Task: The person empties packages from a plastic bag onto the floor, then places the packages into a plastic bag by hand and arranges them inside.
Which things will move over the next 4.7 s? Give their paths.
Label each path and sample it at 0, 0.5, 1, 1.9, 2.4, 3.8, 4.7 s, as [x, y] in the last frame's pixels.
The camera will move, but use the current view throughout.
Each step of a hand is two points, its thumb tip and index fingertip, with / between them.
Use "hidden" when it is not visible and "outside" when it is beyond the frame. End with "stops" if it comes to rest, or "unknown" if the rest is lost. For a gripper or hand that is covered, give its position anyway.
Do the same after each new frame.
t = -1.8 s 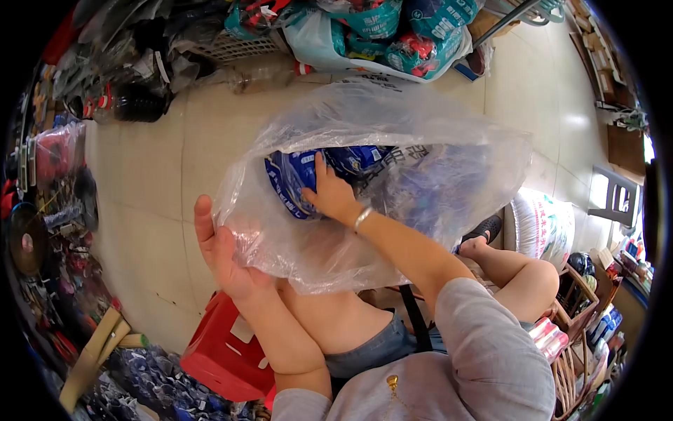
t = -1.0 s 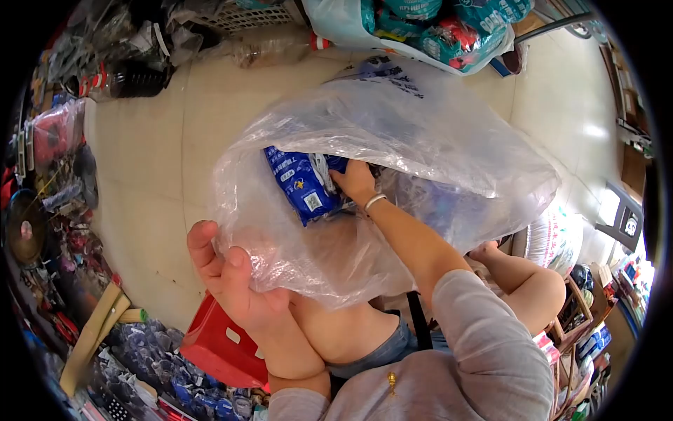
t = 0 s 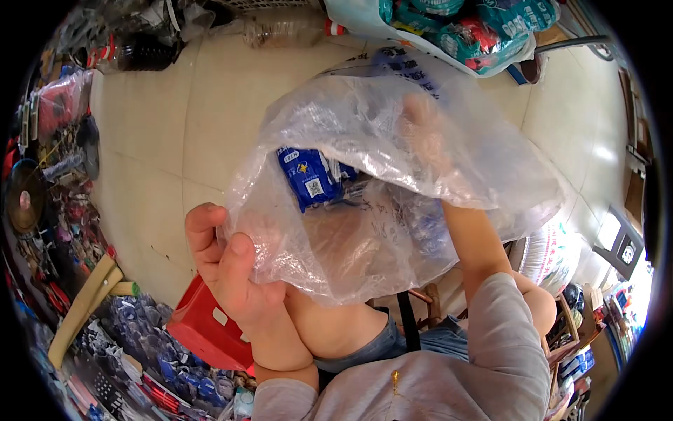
large translucent plastic bag: [384, 179] [370, 164] [359, 174] [331, 308] [469, 231] [449, 261] [347, 267]
blue glove package: hidden hidden hidden [448, 220] [448, 220] [536, 279] [463, 112]
left hand: [239, 239]/[214, 205] [237, 243]/[217, 214] [238, 248]/[216, 220] [301, 254]/[275, 222] [323, 278]/[249, 227] [289, 254]/[285, 208] [244, 267]/[234, 219]
right hand: [400, 119]/[405, 109] [349, 152]/[354, 140] [345, 160]/[349, 145] [443, 236]/[440, 218] [465, 256]/[471, 247] [544, 345]/[553, 317] [463, 155]/[480, 142]

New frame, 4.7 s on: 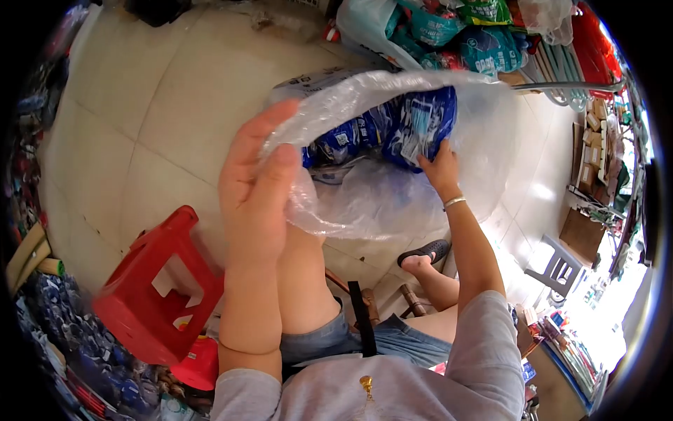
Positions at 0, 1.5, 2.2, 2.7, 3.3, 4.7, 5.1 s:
large translucent plastic bag: [389, 153] [360, 156] [406, 167] [409, 168] [428, 185] [431, 177] [422, 200]
blue glove package: [423, 126] [383, 99] [419, 111] stops
blue glove package: hidden hidden hidden hidden [405, 232] [425, 246] [506, 308]
left hand: [286, 146]/[283, 108] [171, 141]/[154, 112] [218, 131]/[194, 96] [260, 125]/[234, 87] [263, 177]/[202, 146] [287, 172]/[265, 130] [249, 195]/[229, 151]
right hand: [422, 153]/[438, 145] [402, 138]/[411, 115] [444, 232]/[455, 227] [396, 224]/[407, 218] [419, 250]/[419, 250] [439, 255]/[437, 261] [517, 348]/[514, 345]

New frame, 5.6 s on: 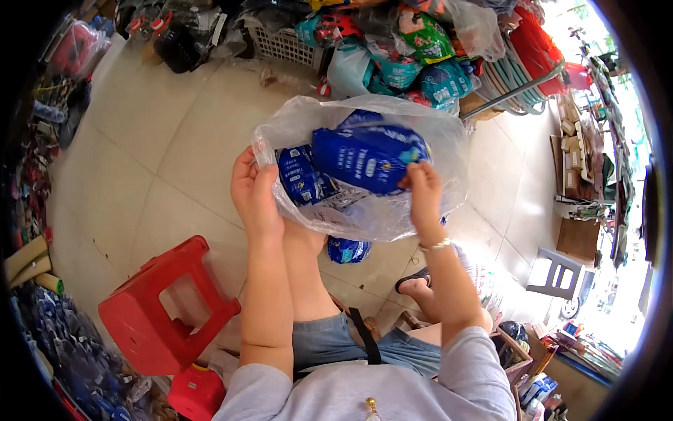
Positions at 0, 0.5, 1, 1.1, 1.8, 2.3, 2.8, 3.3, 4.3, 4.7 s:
large translucent plastic bag: [363, 168] [364, 149] [378, 159] [378, 159] [379, 145] [379, 167] [379, 166] [384, 161] [367, 151] [374, 145]
blue glove package: [370, 158] [352, 140] [357, 164] [357, 160] [359, 134] [348, 142] stops
blue glove package: [349, 248] [349, 248] [349, 248] [349, 248] [349, 248] [364, 246] [379, 243] [394, 239] [314, 157] [314, 160]
left hand: [272, 167]/[262, 144] [282, 165]/[274, 141] [294, 164]/[284, 139] [298, 165]/[289, 140] [298, 162]/[290, 136] [297, 161]/[284, 134] [307, 148]/[294, 124] [308, 150]/[298, 125] [282, 160]/[275, 138] [294, 162]/[283, 131]
right hand: [410, 164]/[407, 175] [374, 167]/[385, 164] [372, 199]/[379, 197] [375, 190]/[394, 189] [371, 172]/[382, 170] [457, 216]/[457, 212] [358, 246]/[346, 252] [398, 235]/[395, 242] [327, 151]/[339, 162] [342, 198]/[342, 202]

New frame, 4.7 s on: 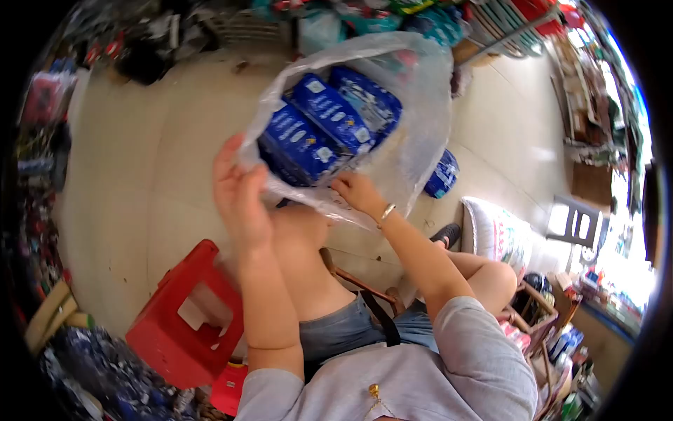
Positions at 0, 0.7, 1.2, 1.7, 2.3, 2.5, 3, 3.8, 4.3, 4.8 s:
large translucent plastic bag: [352, 126] [373, 130] [372, 126] [383, 126] [361, 132] [319, 136] [274, 134] [329, 125] [378, 142] [442, 193]
blue glove package: [298, 145] [314, 136] stops
blue glove package: [441, 174] [441, 174] [428, 162] [467, 190] [318, 164] [277, 164] [270, 166] [273, 166] [445, 252] [445, 252]
left hand: [260, 170]/[241, 135] [290, 139]/[262, 112] [315, 127]/[285, 99] [282, 151]/[260, 117] [252, 168]/[232, 142] [234, 177]/[217, 153] [218, 178]/[201, 151] [226, 176]/[207, 149] [260, 161]/[242, 147] [236, 146]/[252, 144]
right hand: [336, 181]/[337, 184] [436, 205]/[439, 210] [427, 190]/[425, 197] [487, 209]/[486, 211] [348, 197]/[359, 204] [298, 205]/[297, 207] [290, 191]/[282, 149] [296, 198]/[284, 176] [440, 141]/[474, 138] [513, 217]/[503, 224]

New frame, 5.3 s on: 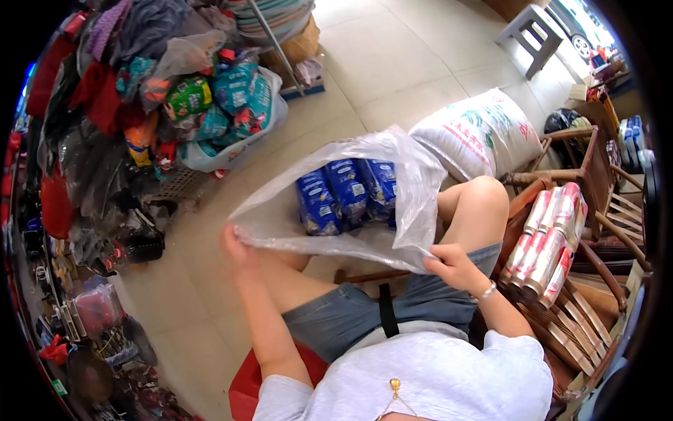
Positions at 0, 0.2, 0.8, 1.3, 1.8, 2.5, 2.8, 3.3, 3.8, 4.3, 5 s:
large translucent plastic bag: [347, 200] [362, 208] [363, 212] [394, 219] [403, 218] [381, 216] [369, 224] [372, 222] [371, 211] [380, 223] [366, 222]
blue glove package: [318, 202] [318, 202] [318, 202] [318, 202] [318, 202] [318, 202] [318, 202] [318, 202] [318, 202] [318, 202] [337, 229]
left hand: [225, 227]/[234, 223] [240, 224]/[248, 220] [264, 231]/[265, 236] [231, 253]/[240, 243] [235, 263]/[247, 254] [254, 262]/[256, 251] [253, 260]/[251, 259] [275, 240]/[269, 234] [273, 231]/[267, 229] [288, 244]/[273, 232] [344, 222]/[318, 206]
right hand: [427, 262]/[438, 267] [439, 259]/[446, 264] [441, 184]/[442, 171] [475, 176]/[473, 168] [478, 176]/[479, 175] [476, 173]/[474, 174] [467, 174]/[464, 172] [364, 231]/[358, 219] [365, 202]/[366, 176] [366, 232]/[368, 204] [358, 224]/[362, 195]

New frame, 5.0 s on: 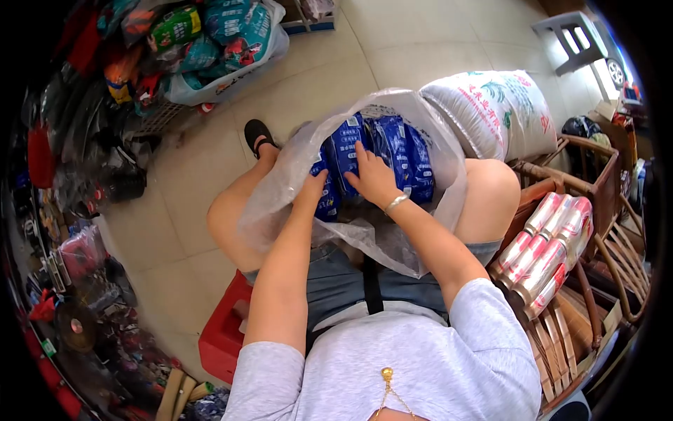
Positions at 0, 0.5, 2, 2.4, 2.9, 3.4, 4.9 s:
large translucent plastic bag: [357, 179] [358, 180] [336, 182] [336, 182] [336, 182] [336, 182] [327, 127]
blue glove package: [419, 163] [419, 163] [419, 163] [419, 163] [404, 192] [409, 171] [393, 131]
blue glove package: [391, 151] [391, 151] [382, 166] [381, 163] [371, 169] [370, 166] [371, 147]
blue glove package: [350, 153] [346, 164] hidden [336, 157] stops
blue glove package: [323, 184] [312, 194] [294, 168] stops
left hand: [332, 175]/[305, 153] [299, 163]/[270, 143] unknown
right hand: [348, 181]/[358, 148] [350, 179]/[348, 159] [380, 174]/[391, 156] [366, 188]/[367, 179] [408, 155]/[413, 148] [397, 178]/[403, 177] [443, 92]/[451, 116]

